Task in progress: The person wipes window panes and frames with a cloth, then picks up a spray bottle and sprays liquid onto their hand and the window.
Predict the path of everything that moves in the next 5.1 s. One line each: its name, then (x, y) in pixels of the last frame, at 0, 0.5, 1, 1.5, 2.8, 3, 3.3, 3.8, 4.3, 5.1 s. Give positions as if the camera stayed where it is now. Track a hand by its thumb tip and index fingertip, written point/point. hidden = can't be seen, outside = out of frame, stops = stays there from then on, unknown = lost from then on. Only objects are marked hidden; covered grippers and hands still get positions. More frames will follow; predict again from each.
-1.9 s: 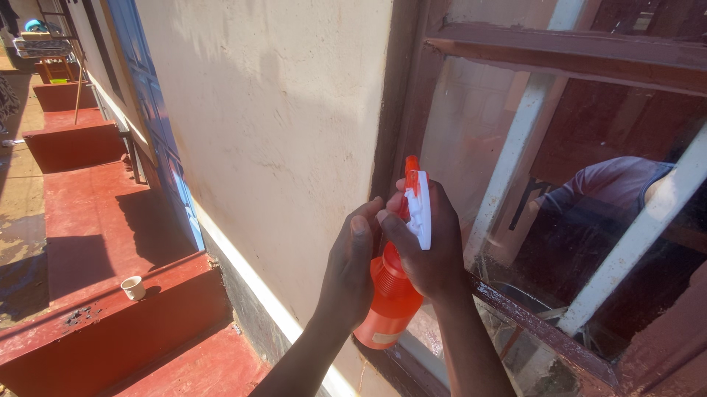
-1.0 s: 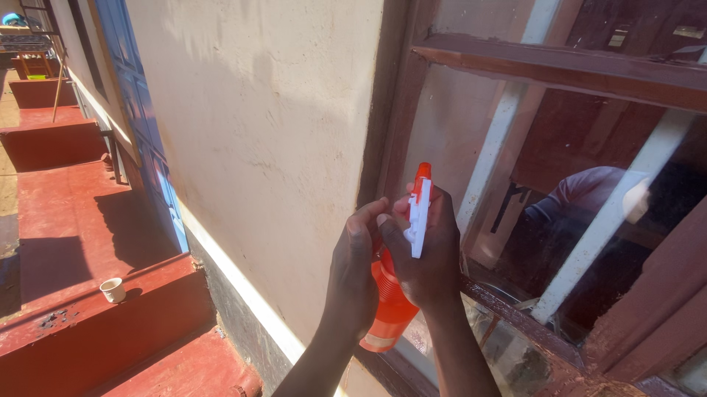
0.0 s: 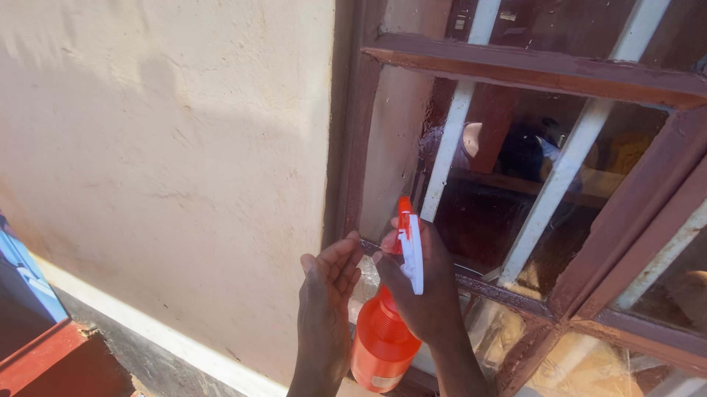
orange spray bottle with white trigger head: (391, 307) (381, 334) (395, 363) (417, 370) (461, 393) (446, 393) (427, 387) outside outside outside
left hand: (304, 258)/(352, 242) (318, 267)/(372, 269) (323, 279)/(382, 293) (337, 279)/(398, 296) (372, 290)/(433, 311) (357, 289)/(421, 309) (332, 283)/(396, 304) (344, 293)/(401, 300) (395, 311)/(456, 326) (493, 356)/(544, 368)
right hand: (381, 258)/(394, 225) (387, 295)/(409, 263) (407, 324)/(428, 301) (426, 333)/(451, 311) (484, 341)/(510, 331) (464, 335)/(490, 326) (441, 330)/(473, 319) (459, 351)/(488, 337) (489, 383)/(522, 365) outside/(625, 392)

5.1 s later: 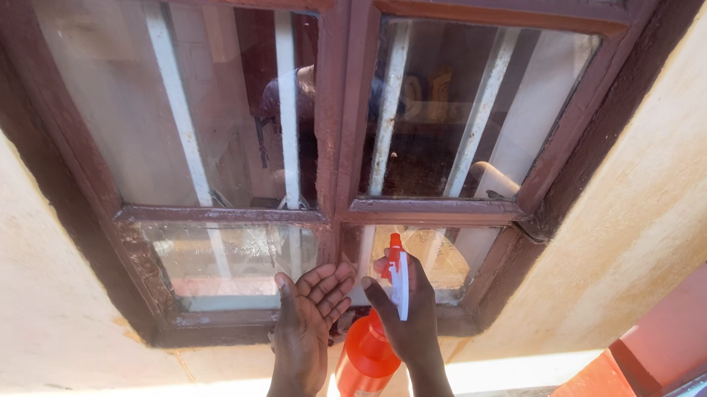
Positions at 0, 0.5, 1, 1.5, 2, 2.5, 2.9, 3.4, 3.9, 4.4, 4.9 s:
orange spray bottle with white trigger head: (376, 325) (430, 321) (482, 327) (461, 341) (406, 334) (412, 352) (448, 364) (479, 369) (472, 379) (469, 386) (467, 391)
left hand: (273, 278)/(332, 267) (340, 261)/(390, 256) (401, 251)/(445, 258) (358, 256)/(407, 257) (300, 271)/(353, 261) (303, 277)/(358, 266) (351, 274)/(401, 272) (393, 268)/(440, 275) (384, 286)/(431, 294) (388, 295)/(434, 304) (390, 299)/(433, 308)
right hand: (367, 283)/(385, 259) (420, 270)/(435, 255) (473, 271)/(492, 253) (439, 295)/(452, 270) (384, 304)/(397, 269) (394, 308)/(405, 284) (433, 311)/(447, 287) (468, 315)/(488, 294) (472, 321)/(489, 308) (464, 328)/(481, 313) (458, 332)/(473, 320)

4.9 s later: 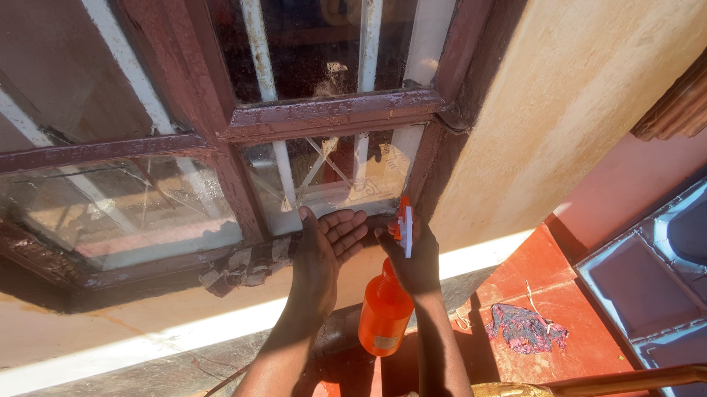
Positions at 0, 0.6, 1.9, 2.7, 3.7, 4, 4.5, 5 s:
orange spray bottle with white trigger head: (390, 283) (377, 287) (377, 319) (344, 287) (354, 263) (367, 268) (335, 281) (292, 289)
left hand: (299, 213)/(351, 215) (291, 216)/(343, 220) (249, 214)/(304, 216) (229, 219)/(285, 216) (227, 203)/(289, 198) (241, 200)/(302, 198) (178, 215)/(237, 201) (145, 236)/(205, 217)
right hand: (380, 234)/(395, 221) (366, 247)/(387, 225) (351, 270)/(363, 255) (325, 254)/(334, 232) (346, 228)/(358, 205) (354, 230)/(369, 208) (313, 249)/(322, 227) (267, 267)/(276, 239)

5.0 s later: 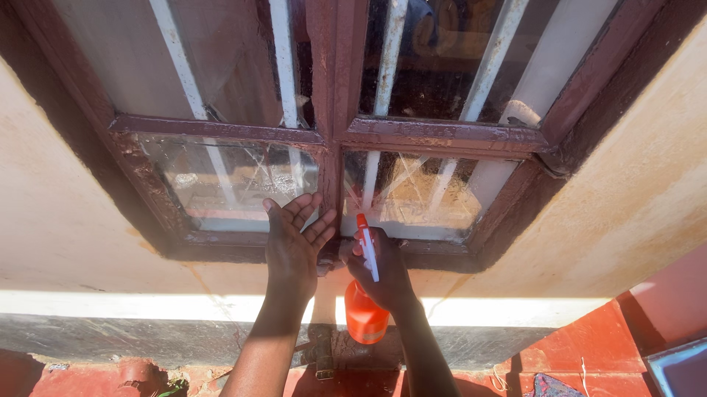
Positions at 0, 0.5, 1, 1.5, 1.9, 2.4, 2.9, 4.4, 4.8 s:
orange spray bottle with white trigger head: (366, 286) (351, 283) (351, 291) (349, 303) (352, 308) (361, 316) (356, 296) (356, 260) (378, 240)
left hand: (264, 204)/(308, 199) (250, 208)/(296, 201) (245, 210)/(291, 201) (240, 217)/(287, 208) (246, 217)/(292, 209) (253, 218)/(299, 211) (255, 210)/(302, 204) (269, 194)/(325, 194) (282, 185)/(340, 186)
right hand: (348, 259)/(360, 235) (328, 258)/(341, 231) (325, 259)/(336, 231) (327, 267)/(339, 243) (329, 268)/(339, 245) (335, 276)/(340, 258) (332, 259)/(342, 235) (341, 230)/(354, 202) (362, 211)/(374, 180)

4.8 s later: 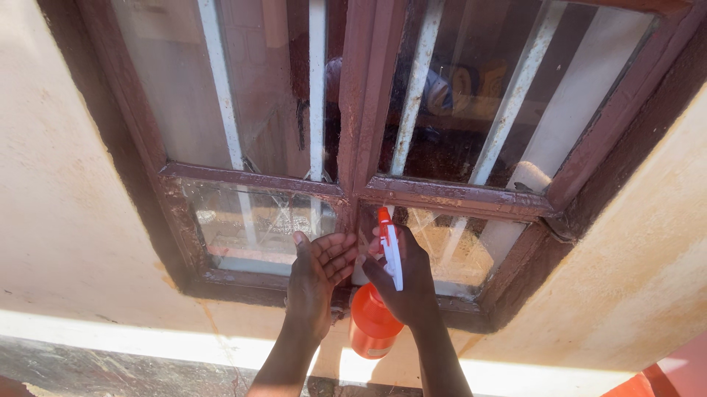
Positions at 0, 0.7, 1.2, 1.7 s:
orange spray bottle with white trigger head: (379, 290) (426, 264) (478, 263) (495, 264)
left hand: (294, 235)/(346, 238) (385, 217)/(388, 193) (474, 243)/(464, 191) (489, 247)/(483, 190)
right hand: (365, 262)/(376, 233) (421, 221)/(432, 193) (483, 213)/(500, 182) (502, 214)/(519, 185)

